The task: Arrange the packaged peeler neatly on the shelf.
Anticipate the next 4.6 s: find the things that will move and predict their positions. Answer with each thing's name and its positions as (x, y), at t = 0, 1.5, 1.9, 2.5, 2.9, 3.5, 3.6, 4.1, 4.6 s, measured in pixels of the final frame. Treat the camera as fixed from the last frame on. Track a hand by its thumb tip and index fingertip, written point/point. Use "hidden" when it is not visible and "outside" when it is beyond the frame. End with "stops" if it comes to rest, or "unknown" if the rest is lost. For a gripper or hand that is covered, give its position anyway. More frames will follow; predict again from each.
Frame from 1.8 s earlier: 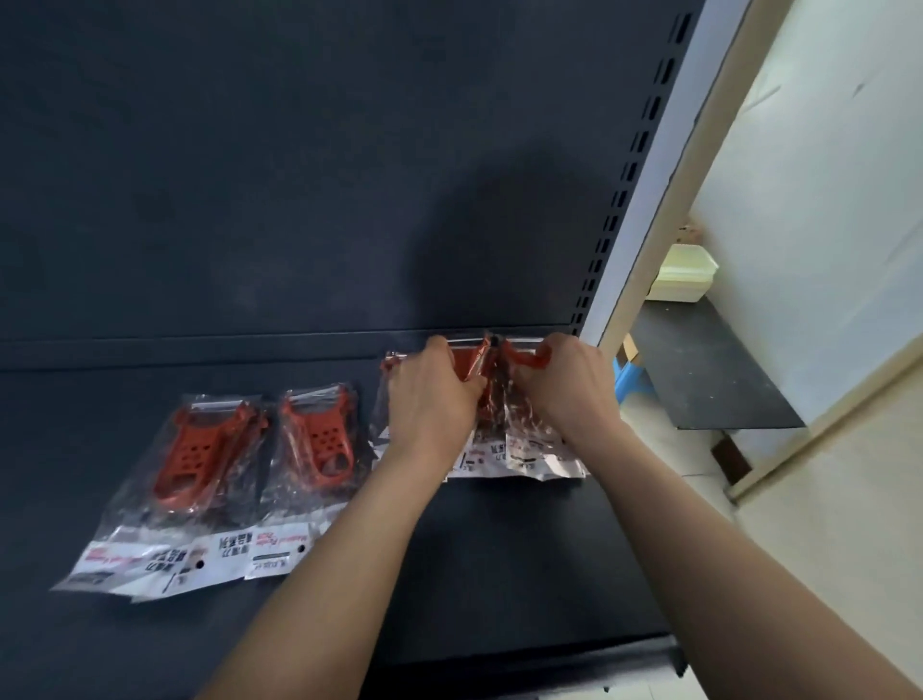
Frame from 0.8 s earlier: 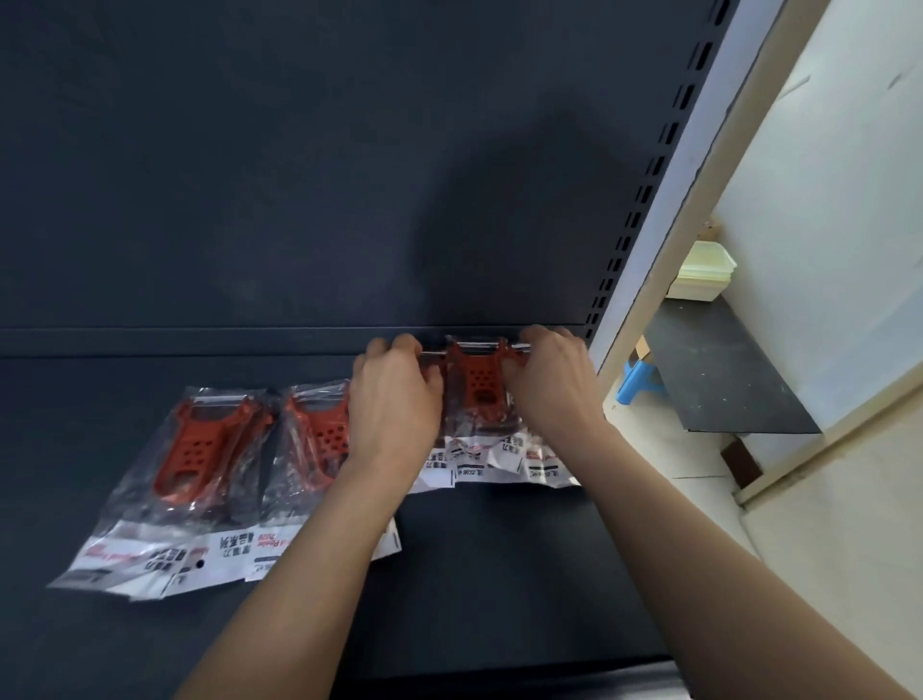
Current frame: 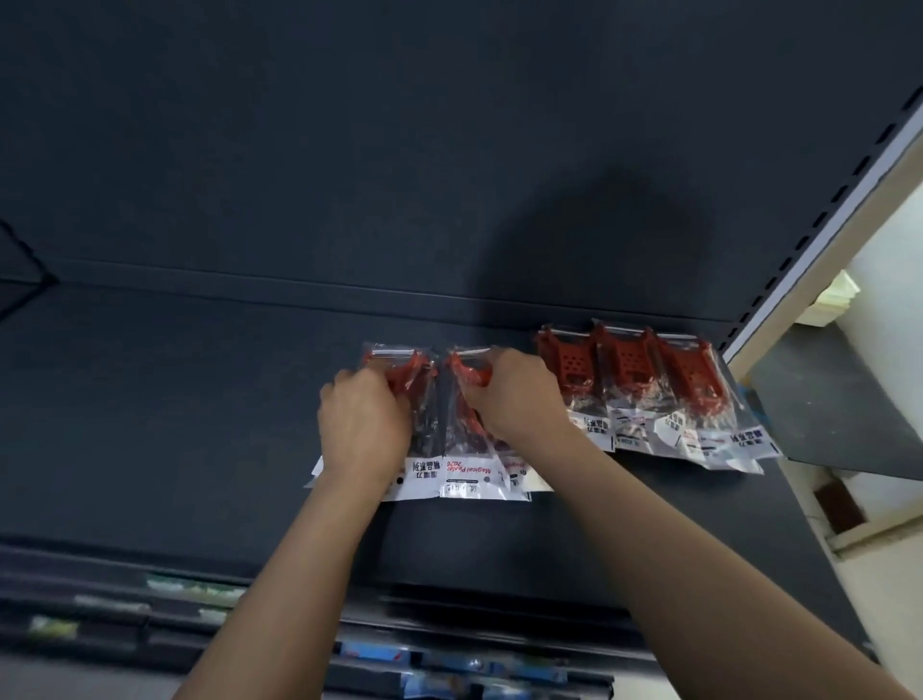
packaged red peeler: (401, 407) (573, 372) (573, 372) (573, 372) (573, 372) (573, 372) (573, 372) hidden hidden
packaged red peeler: (477, 411) (638, 373) stops
packaged red peeler: hidden (403, 407) (398, 411) (401, 407) (399, 408) (392, 409) (392, 410) (455, 369) (591, 363)
packaged red peeler: hidden (479, 405) (485, 413) (474, 411) (472, 407) (468, 403) (468, 404) (527, 370) (709, 378)
left hand: (407, 379)/(394, 377) (565, 338)/(555, 333) (442, 363)/(429, 351) (412, 395)/(402, 376) (423, 405)/(391, 374) (401, 407)/(388, 373) (399, 409)/(388, 373) (467, 359)/(456, 336) (599, 356)/(588, 340)
right hand: (476, 375)/(483, 378) (632, 331)/(653, 328) (478, 380)/(496, 371) (466, 393)/(473, 380) (448, 394)/(476, 377) (449, 384)/(468, 377) (458, 384)/(466, 374) (511, 353)/(526, 338) (693, 355)/(705, 349)

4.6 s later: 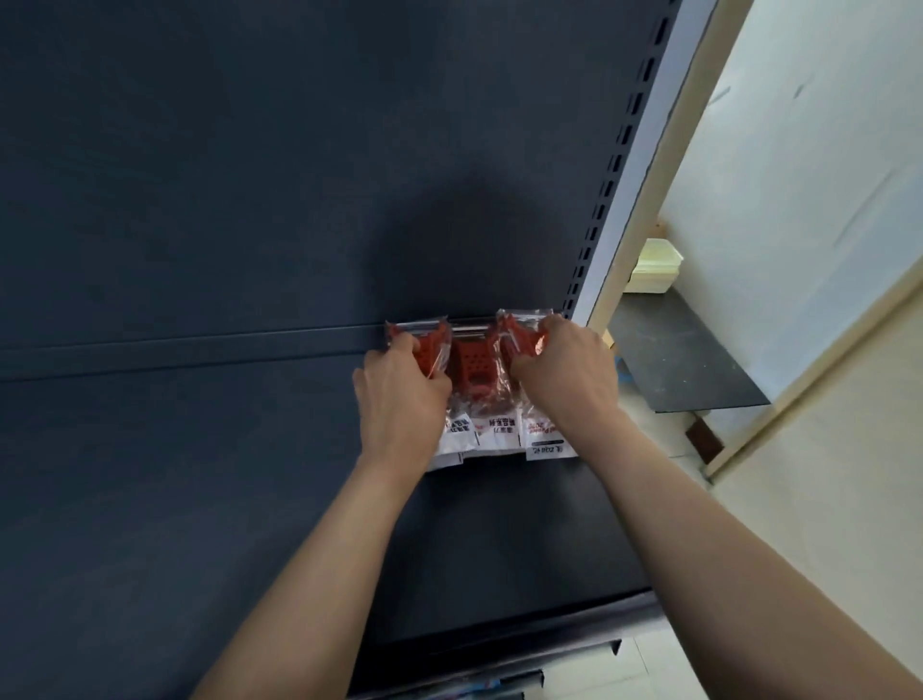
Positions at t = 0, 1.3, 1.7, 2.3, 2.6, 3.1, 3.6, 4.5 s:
left hand: (433, 369)/(422, 355) (451, 361)/(408, 336) (437, 357)/(408, 336) (435, 344)/(397, 335) (409, 337)/(385, 315) (253, 391)/(233, 362) outside unknown
right hand: (520, 351)/(531, 343) (521, 351)/(544, 331) (512, 345)/(538, 338) (514, 335)/(540, 329) (463, 329)/(482, 306) (291, 383)/(320, 346) (30, 517)/(69, 451) unknown

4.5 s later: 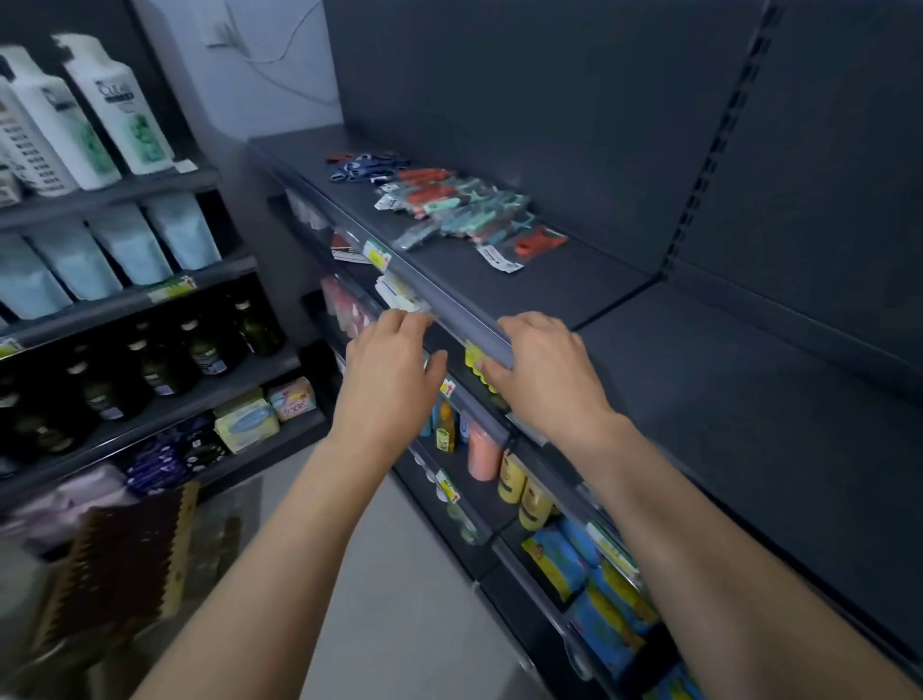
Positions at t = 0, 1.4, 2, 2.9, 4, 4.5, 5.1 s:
small bunch of packaged red peelers: (421, 178) (421, 178) (423, 177) (439, 194) (489, 211) (509, 209) (604, 278)
packaged red peeler: (428, 195) (428, 195) (423, 196) (441, 201) (532, 252) (541, 251) (635, 324)
packaged red peeler: (529, 245) (529, 245) (529, 245) (529, 245) (539, 251) (550, 249) (642, 328)
left hand: (437, 347)/(425, 320) (383, 175)/(388, 166) (403, 167)/(405, 165) (429, 173)/(428, 176) (480, 188)/(480, 183) (499, 182)/(503, 176) (593, 244)/(608, 231)
right hand: (481, 352)/(500, 330) (398, 179)/(418, 179) (413, 183)/(439, 180) (440, 182)/(459, 176) (524, 232)/(558, 231) (539, 232)/(569, 223) (635, 294)/(688, 277)

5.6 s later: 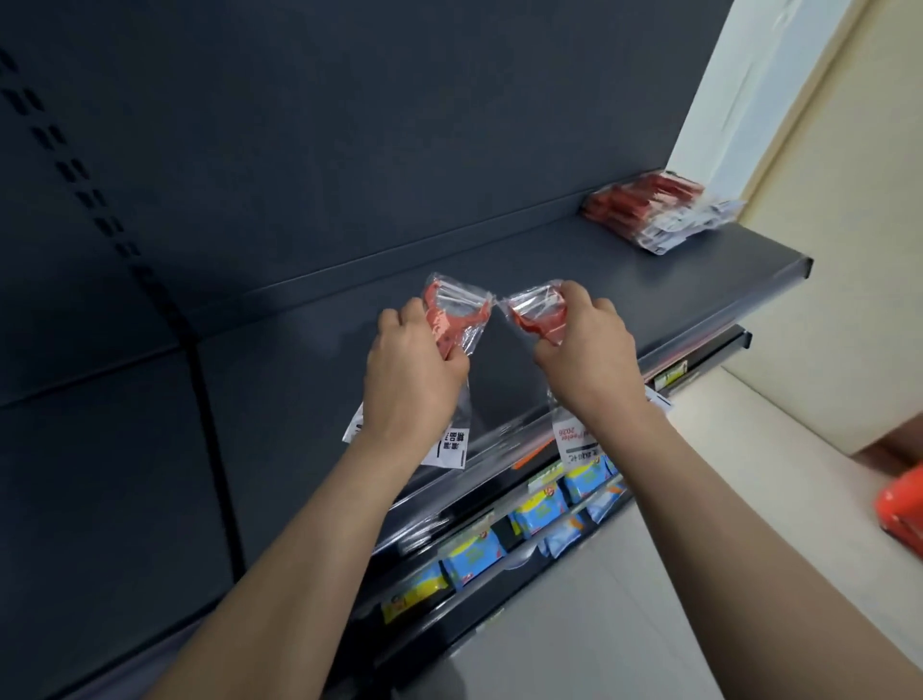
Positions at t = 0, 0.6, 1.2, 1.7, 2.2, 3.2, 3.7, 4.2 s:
small bunch of packaged red peelers: (447, 354) (583, 251) (678, 218) (661, 192) (648, 183) (659, 187) (657, 186) (668, 185)
packaged red peeler: (555, 351) (659, 268) (734, 219) (707, 195) (671, 188) (667, 192) (666, 192) (683, 184)
packaged red peeler: (581, 346) (682, 268) (749, 214) (720, 187) (698, 175) (702, 177) (702, 176) (712, 172)
left hand: (450, 339)/(427, 315) (587, 236)/(568, 224) (681, 208)/(653, 200) (663, 184)/(635, 181) (650, 171)/(623, 179) (656, 178)/(636, 182) (663, 177)/(636, 176) (643, 174)/(635, 170)
right hand: (547, 334)/(557, 282) (657, 255)/(664, 217) (721, 208)/(725, 182) (685, 187)/(697, 167) (659, 175)/(665, 159) (661, 188)/(661, 181) (658, 186)/(657, 180) (654, 172)/(652, 172)

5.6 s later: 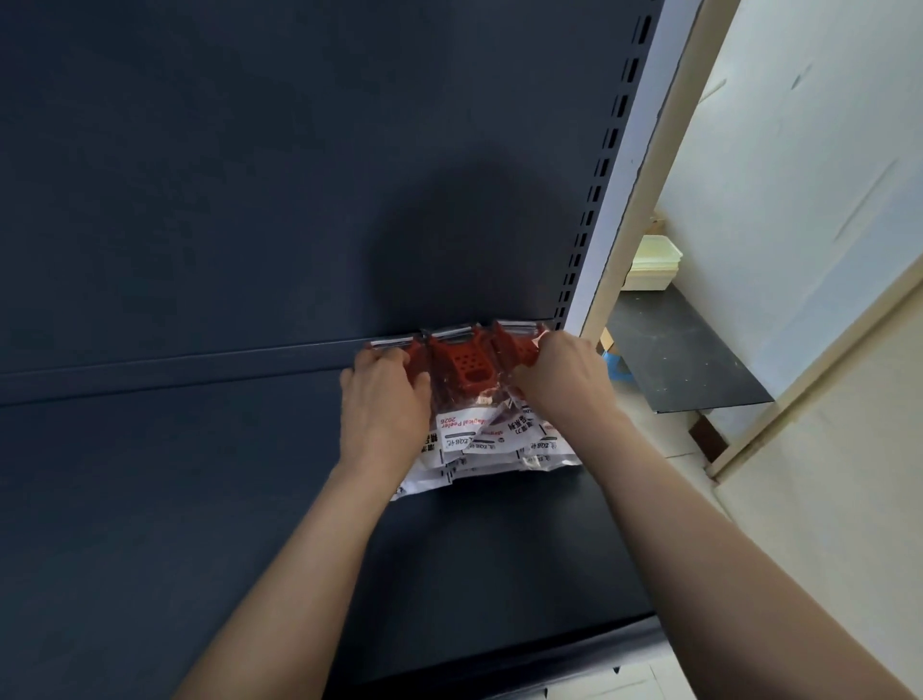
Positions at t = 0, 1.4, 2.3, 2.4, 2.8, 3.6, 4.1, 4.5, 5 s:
small bunch of packaged red peelers: (408, 393) (383, 400) (383, 400) (383, 400) hidden hidden hidden hidden hidden
left hand: (420, 369)/(406, 357) (339, 367)/(331, 343) (10, 541)/outside outside outside unknown
right hand: (529, 363)/(535, 370) (390, 372)/(415, 349) (71, 506)/(111, 450) outside/(18, 492) outside unknown

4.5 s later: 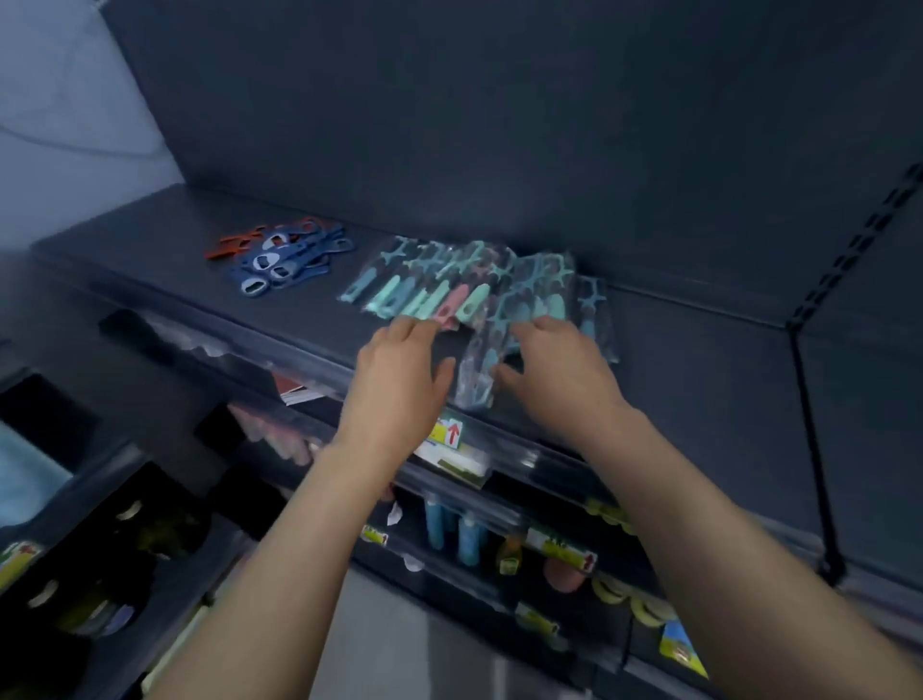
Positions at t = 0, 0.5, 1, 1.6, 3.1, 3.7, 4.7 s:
wrapped blue peeler: (483, 361) (483, 361) (483, 361) (481, 350) (491, 306) (497, 316) (459, 268)
bunch of wrapped blue peelers: (591, 315) (591, 315) (591, 315) (584, 312) (537, 305) (527, 320) (489, 275)
wrapped blue peeler: (404, 289) (404, 289) (404, 289) (404, 289) (404, 289) (408, 270) (377, 247)
wrapped blue peeler: (372, 271) (372, 271) (372, 271) (372, 271) (372, 271) (372, 271) (366, 252)
left hand: (448, 354)/(435, 320) (499, 316)/(489, 295) (513, 313)/(500, 294) (505, 344)/(488, 331) (464, 280)/(466, 260) (408, 281)/(412, 268) (364, 263)/(366, 248)
right hand: (493, 360)/(514, 342) (535, 314)/(556, 302) (536, 309)/(565, 309) (527, 311)/(565, 298) (536, 282)/(552, 267) (503, 309)/(533, 277) (461, 283)/(486, 239)

